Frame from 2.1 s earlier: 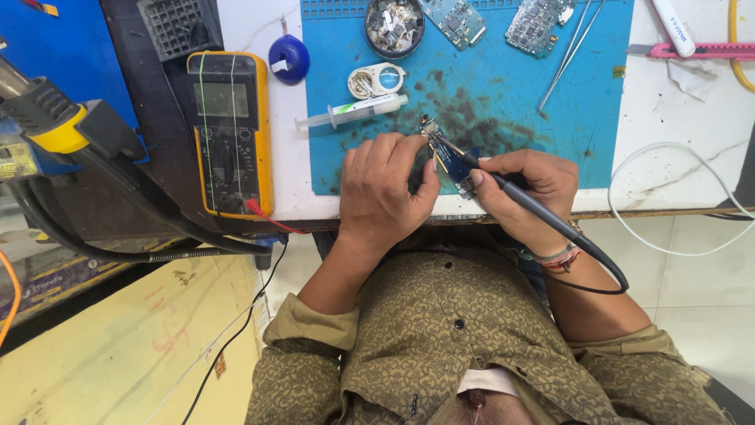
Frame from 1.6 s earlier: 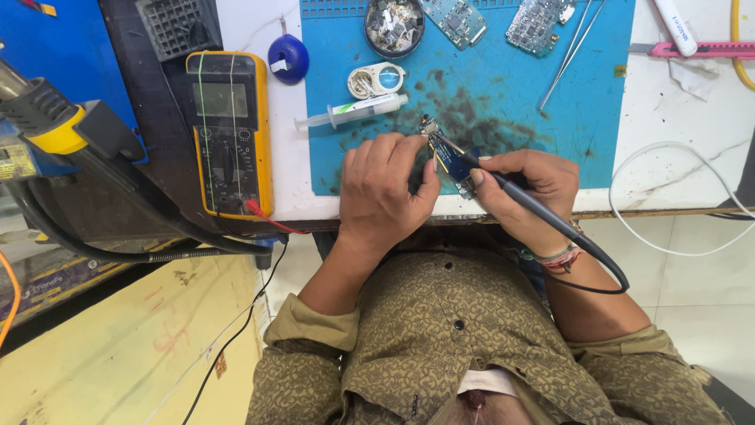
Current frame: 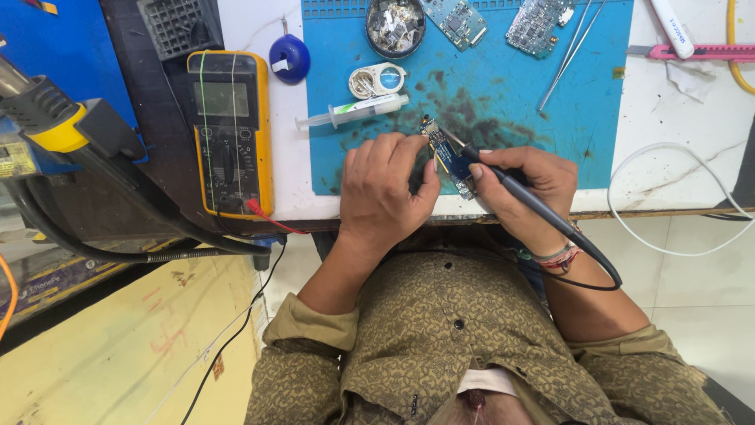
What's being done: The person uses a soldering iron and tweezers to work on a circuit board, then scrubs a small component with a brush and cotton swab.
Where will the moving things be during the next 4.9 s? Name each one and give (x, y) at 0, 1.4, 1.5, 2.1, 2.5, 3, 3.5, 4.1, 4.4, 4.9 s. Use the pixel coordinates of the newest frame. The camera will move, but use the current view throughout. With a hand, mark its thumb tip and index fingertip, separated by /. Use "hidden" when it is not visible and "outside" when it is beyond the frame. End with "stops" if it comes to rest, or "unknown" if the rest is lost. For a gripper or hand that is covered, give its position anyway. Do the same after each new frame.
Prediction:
black soldering iron: (510, 183) (511, 189) (511, 189) (511, 189) (508, 189) (509, 191) (509, 192) (507, 192) (547, 172) (537, 181)
dark blue L-shaped circuit board: (451, 161) (451, 160) (451, 159) (451, 159) (451, 159) (451, 159) (451, 159) (451, 159) (459, 151) (465, 114)
left hand: (431, 166)/(423, 138) (431, 164)/(423, 138) (431, 164)/(423, 138) (431, 164)/(423, 138) (431, 165)/(423, 137) (432, 165)/(424, 137) (431, 164)/(423, 138) (431, 165)/(423, 137) (424, 162)/(444, 112) (441, 148)/(417, 134)
right hand: (477, 166)/(487, 156) (479, 170)/(486, 162) (479, 170)/(487, 162) (479, 170)/(487, 162) (476, 171)/(483, 163) (476, 172)/(484, 164) (476, 174)/(483, 164) (474, 176)/(482, 166) (536, 158)/(543, 147) (515, 164)/(532, 153)

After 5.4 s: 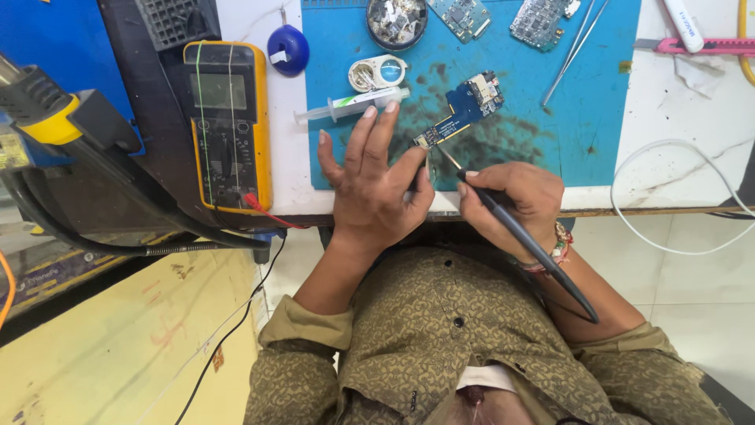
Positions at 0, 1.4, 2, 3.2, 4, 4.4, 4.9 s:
right hand: (462, 186)/(475, 178) (458, 187)/(470, 180) (459, 186)/(469, 179) (457, 186)/(468, 179) (458, 183)/(468, 172) (458, 182)/(468, 171) (459, 178)/(465, 166)

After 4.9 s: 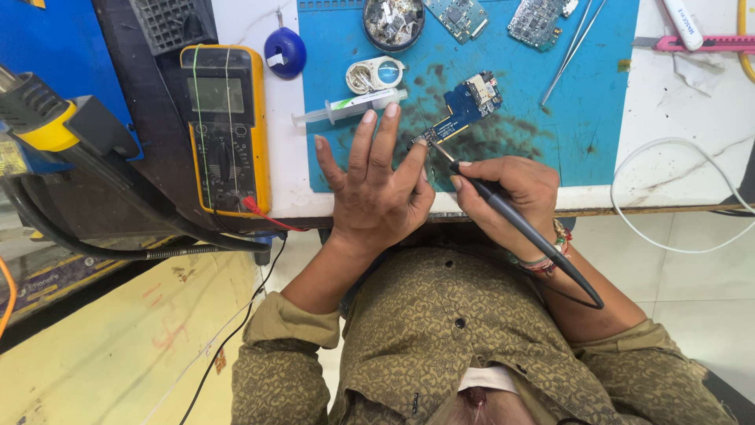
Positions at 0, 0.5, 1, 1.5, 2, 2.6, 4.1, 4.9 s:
dark blue L-shaped circuit board: (461, 110) (461, 110) (460, 111) (460, 112) (460, 112) (461, 110) (409, 172) (409, 172)
left hand: (423, 170)/(421, 146) (418, 172)/(422, 145) (418, 172)/(422, 147) (418, 172)/(422, 147) (418, 172)/(422, 149) (419, 174)/(425, 149) (337, 228)/(331, 204) (398, 269)/(384, 271)

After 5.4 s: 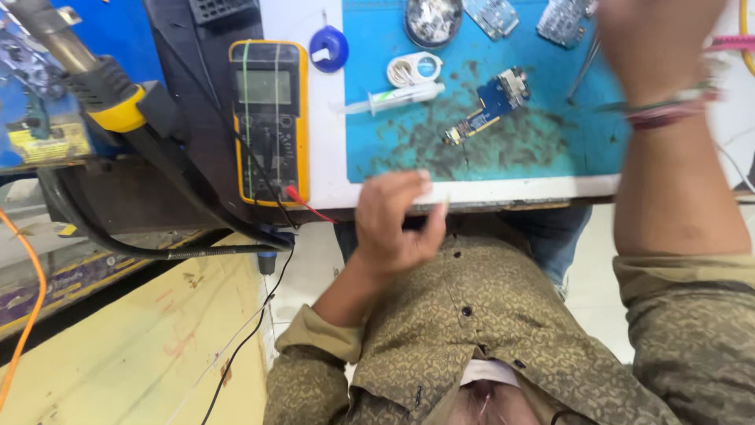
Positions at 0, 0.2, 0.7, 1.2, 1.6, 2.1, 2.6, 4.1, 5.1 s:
dark blue L-shaped circuit board: (490, 107) (490, 107) (518, 94) (517, 93) (513, 94) (503, 100) (502, 97) (499, 83) (498, 87)
white and pink toothbrush: (651, 55) (626, 75) (569, 120) (510, 162) (505, 157) (492, 153) (506, 152) (515, 146) (523, 146)
left hand: (440, 202)/(427, 186) (456, 159)/(446, 126) (463, 148)/(467, 123) (462, 148)/(464, 124) (462, 150)/(464, 124) (462, 154)/(466, 128) (205, 164)/(181, 162) (463, 147)/(456, 121) (464, 145)/(457, 123)
right hand: (661, 0)/(657, 12) (716, 14)/(721, 17) (590, 144)/(583, 123) (510, 196)/(498, 156) (516, 197)/(502, 155) (505, 185)/(493, 152) (513, 170)/(516, 143) (514, 184)/(502, 148) (523, 168)/(515, 137)

